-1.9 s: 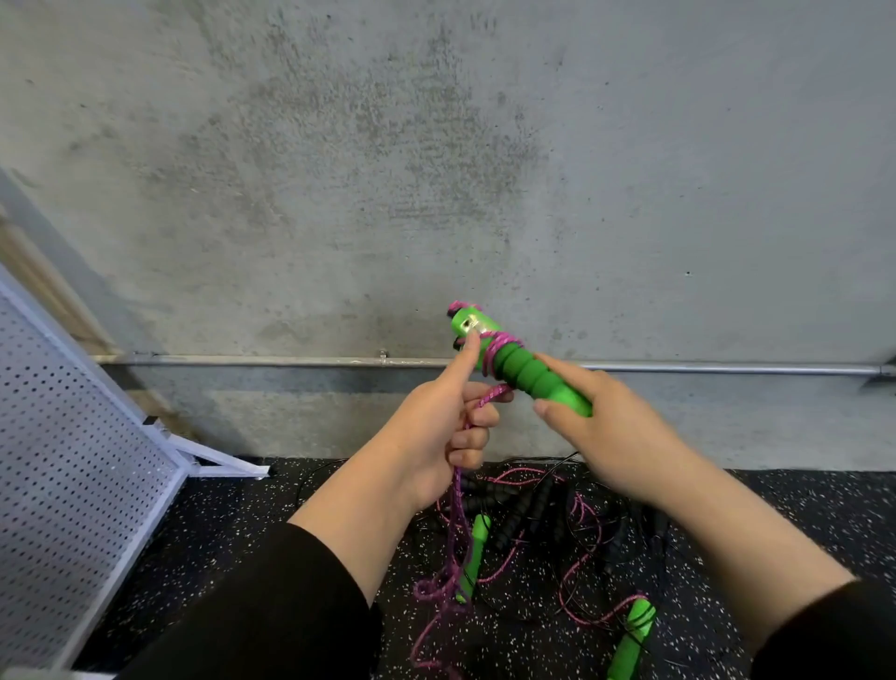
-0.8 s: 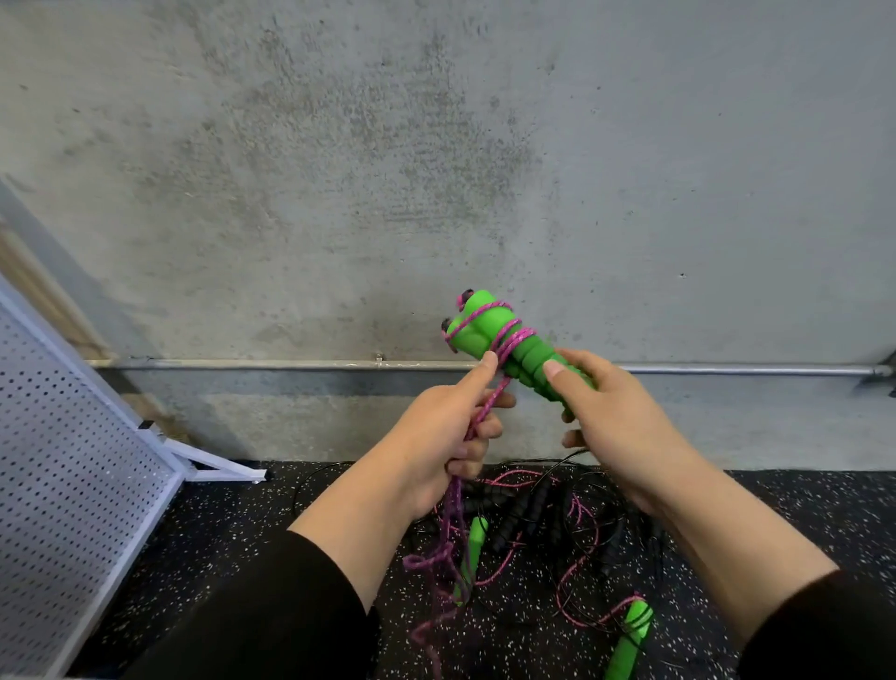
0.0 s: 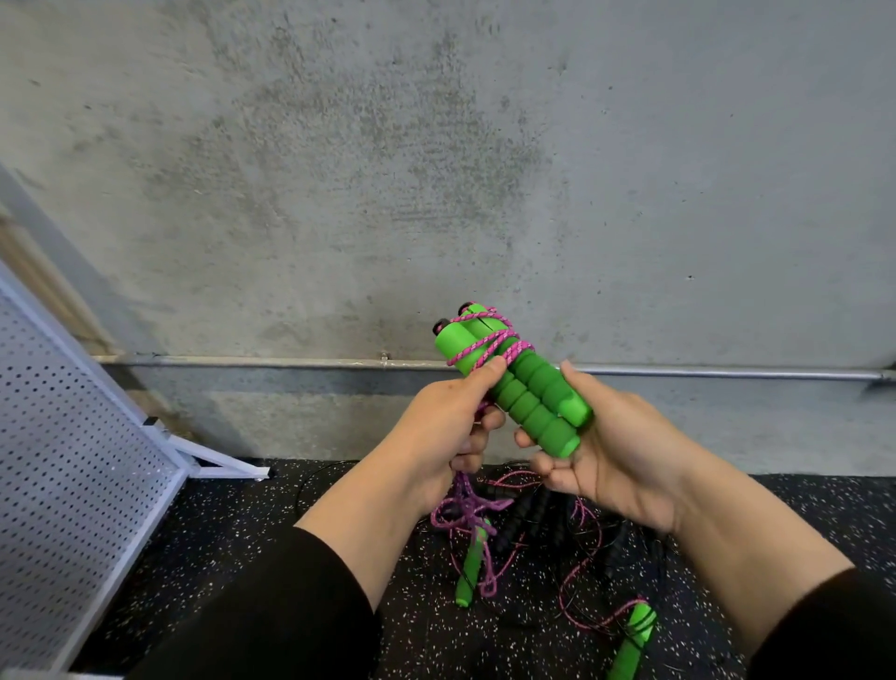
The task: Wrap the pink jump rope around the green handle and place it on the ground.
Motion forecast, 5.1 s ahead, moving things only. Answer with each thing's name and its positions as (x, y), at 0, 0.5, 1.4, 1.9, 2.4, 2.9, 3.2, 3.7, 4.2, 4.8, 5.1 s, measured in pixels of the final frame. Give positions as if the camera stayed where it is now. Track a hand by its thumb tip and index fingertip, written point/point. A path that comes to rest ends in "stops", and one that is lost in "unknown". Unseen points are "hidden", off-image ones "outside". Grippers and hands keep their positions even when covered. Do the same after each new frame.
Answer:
pink jump rope with green handles: (508, 369) (508, 375) (539, 328) (510, 359) (509, 364) (528, 339) (495, 376) (503, 368) (523, 344) (543, 376) (559, 360)
left hand: (504, 356)/(495, 393) (478, 336)/(498, 397) (506, 356)/(520, 392) (513, 360)/(520, 415) (501, 355)/(491, 396) (511, 354)/(535, 406) (491, 347)/(488, 403) (501, 355)/(492, 392) (498, 352)/(517, 406) (520, 364)/(535, 408) (508, 411)/(525, 416)
right hand: (555, 365)/(503, 408) (533, 405)/(544, 368) (580, 341)/(553, 358) (523, 413)/(548, 357) (546, 367)/(543, 360) (543, 373)/(549, 351) (505, 422)/(511, 364) (550, 366)/(506, 406) (574, 347)/(545, 367) (527, 430)/(528, 382) (530, 409)/(548, 356)

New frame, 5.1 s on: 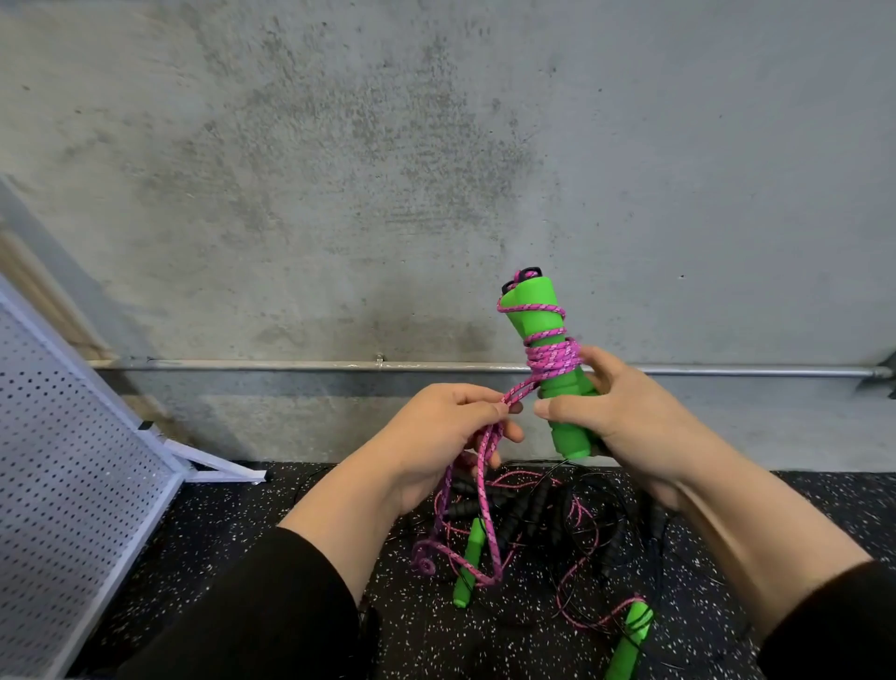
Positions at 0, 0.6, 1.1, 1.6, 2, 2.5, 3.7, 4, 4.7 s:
pink jump rope with green handles: (552, 360) (565, 369) (584, 348) (608, 327) (613, 326) (617, 324) (622, 321) (621, 317) (534, 363)
left hand: (501, 412)/(518, 416) (501, 428)/(521, 420) (476, 374)/(485, 378) (469, 343)/(484, 368) (524, 405)/(528, 417) (466, 356)/(475, 359) (481, 379)/(489, 381) (462, 375)/(471, 382) (497, 388)/(503, 406)
right hand: (523, 410)/(540, 356) (532, 405)/(544, 373) (547, 381)/(566, 361) (559, 353)/(588, 330) (563, 351)/(595, 328) (568, 352)/(598, 328) (574, 347)/(609, 322) (566, 343)/(606, 321) (505, 408)/(532, 363)

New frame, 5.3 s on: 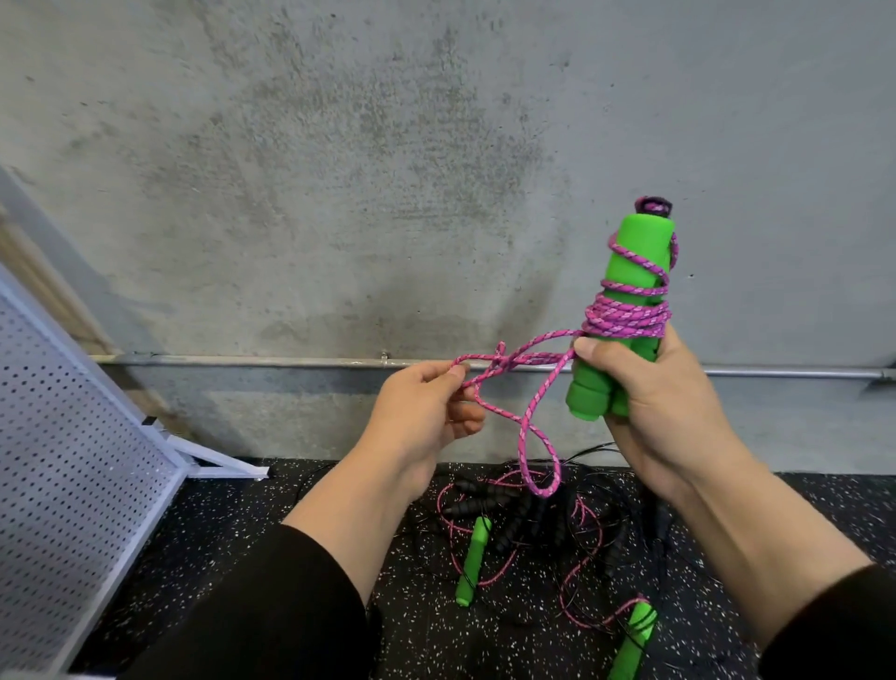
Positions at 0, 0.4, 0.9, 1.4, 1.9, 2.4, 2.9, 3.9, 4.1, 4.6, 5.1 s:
pink jump rope with green handles: (624, 317) (626, 320) (642, 309) (691, 293) (636, 318) (596, 340) (568, 368) (514, 371) (513, 381) (520, 384) (534, 367)
left hand: (460, 371)/(471, 374) (458, 357)/(466, 361) (450, 351)/(457, 368) (472, 355)/(465, 398) (429, 337)/(406, 334) (524, 414)/(537, 424) (537, 406)/(547, 437) (502, 356)/(505, 391) (508, 361)/(491, 393) (509, 362)/(486, 393) (488, 378)/(507, 385)
right hand: (571, 348)/(596, 319) (574, 346)/(588, 321) (593, 334)/(596, 310) (638, 311)/(641, 293) (589, 352)/(605, 330) (570, 380)/(563, 360) (543, 418)/(559, 356) (526, 390)/(536, 336) (514, 418)/(552, 328) (522, 411)/(505, 408) (535, 378)/(541, 339)

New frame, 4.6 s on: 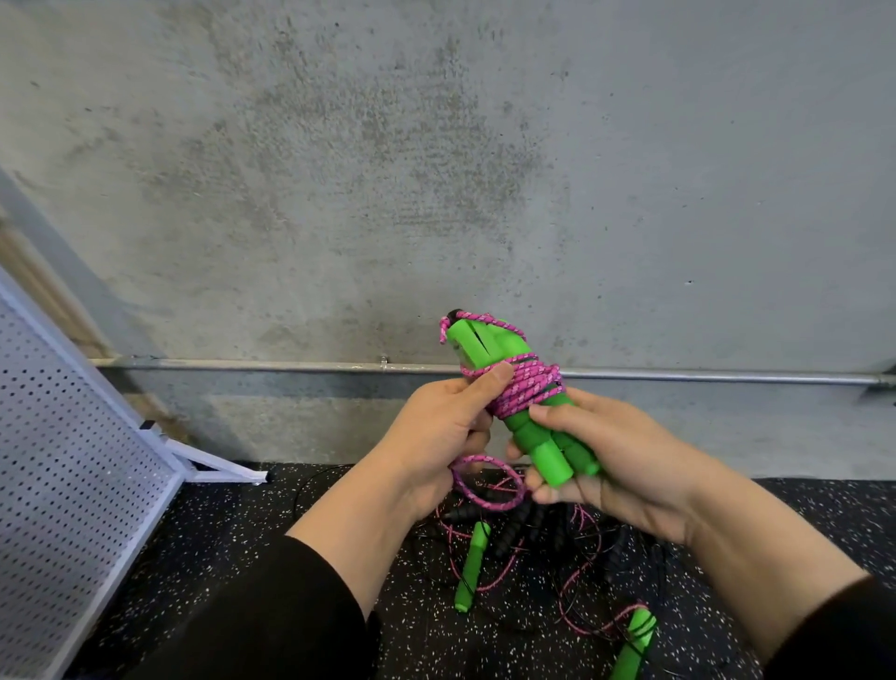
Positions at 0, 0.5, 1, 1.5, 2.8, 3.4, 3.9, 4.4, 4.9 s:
pink jump rope with green handles: (521, 390) (535, 373) (524, 402) (547, 414) (547, 425) (550, 430) (557, 425) (555, 429) (563, 430)
left hand: (510, 369)/(487, 399) (489, 384)/(508, 391) (502, 362)/(487, 392) (532, 390)/(533, 406) (483, 348)/(493, 341) (497, 372)/(495, 356) (490, 357)/(499, 354) (506, 377)/(506, 359) (522, 388)/(520, 402)
right hand: (523, 417)/(506, 414) (535, 384)/(541, 345) (508, 445)/(531, 359) (510, 413)/(529, 353) (535, 393)/(517, 361) (531, 392)/(511, 399) (540, 385)/(523, 404) stops

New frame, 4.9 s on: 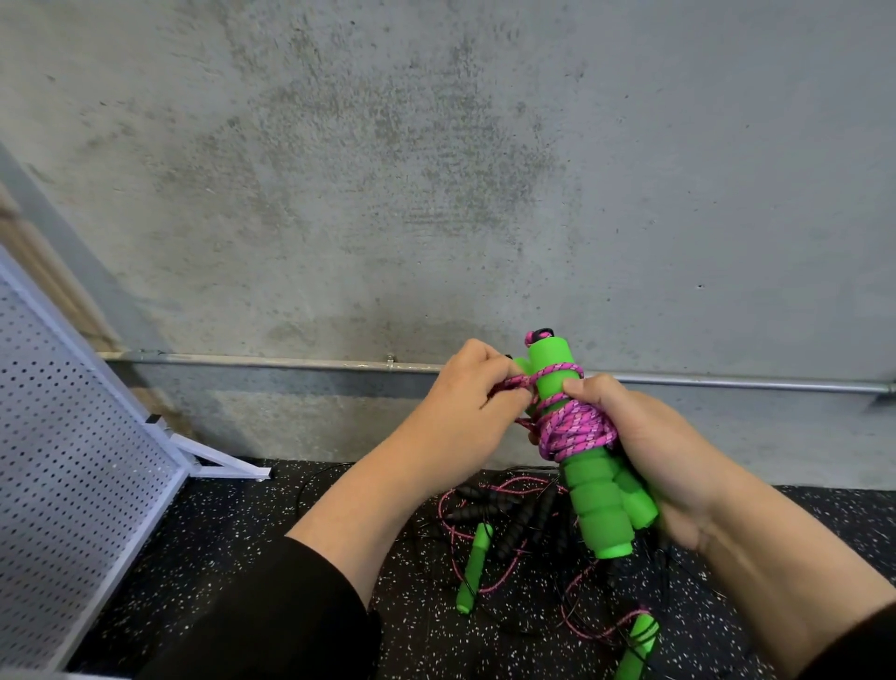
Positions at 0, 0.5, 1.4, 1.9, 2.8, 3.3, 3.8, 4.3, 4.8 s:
pink jump rope with green handles: (574, 432) (573, 427) (569, 422) (560, 429) (562, 399) (490, 410) (347, 479) (354, 563) (401, 667)
left hand: (533, 389)/(530, 403) (520, 374)/(531, 371) (509, 371)/(522, 348) (507, 403)/(514, 384) (548, 385)/(537, 402) (493, 371)/(503, 381) (352, 444)/(356, 456) (342, 552)/(355, 542) (394, 653)/(405, 646)
right hand: (556, 384)/(529, 409) (564, 384)/(526, 408) (556, 378)/(530, 404) (546, 384)/(527, 416) (571, 357)/(545, 359) (506, 388)/(508, 365) (356, 470)/(363, 461) (364, 561)/(370, 556) (411, 677)/(414, 665)

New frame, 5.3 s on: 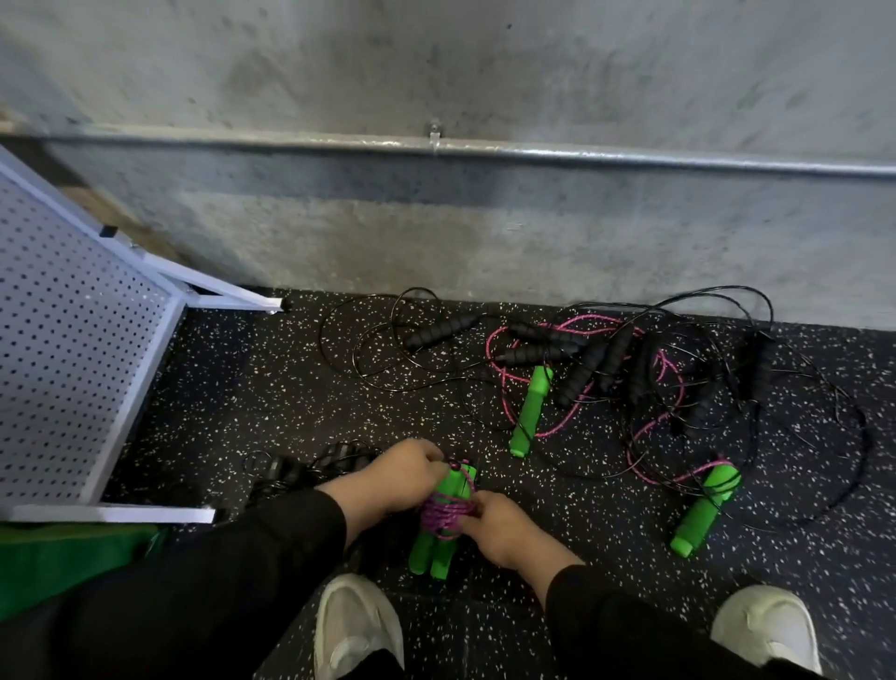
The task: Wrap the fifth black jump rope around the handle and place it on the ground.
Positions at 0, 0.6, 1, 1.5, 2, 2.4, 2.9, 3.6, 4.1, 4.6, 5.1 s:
black jump rope: (643, 369) (643, 369) (646, 349) (659, 351) (812, 241) outside outside (750, 336) (834, 213) (841, 218) (830, 216)
left hand: (445, 466)/(448, 469) (570, 357)/(557, 363) (581, 379)/(571, 383) (578, 364)/(567, 372) (663, 229)/(657, 184) outside (720, 111)/(774, 146) outside (771, 150)/(716, 209) (802, 176)/(831, 163) (887, 63)/outside
right hand: (453, 519)/(450, 518) (613, 376)/(621, 369) (630, 367)/(633, 363) (646, 361)/(662, 353) (803, 230)/(811, 232) unknown

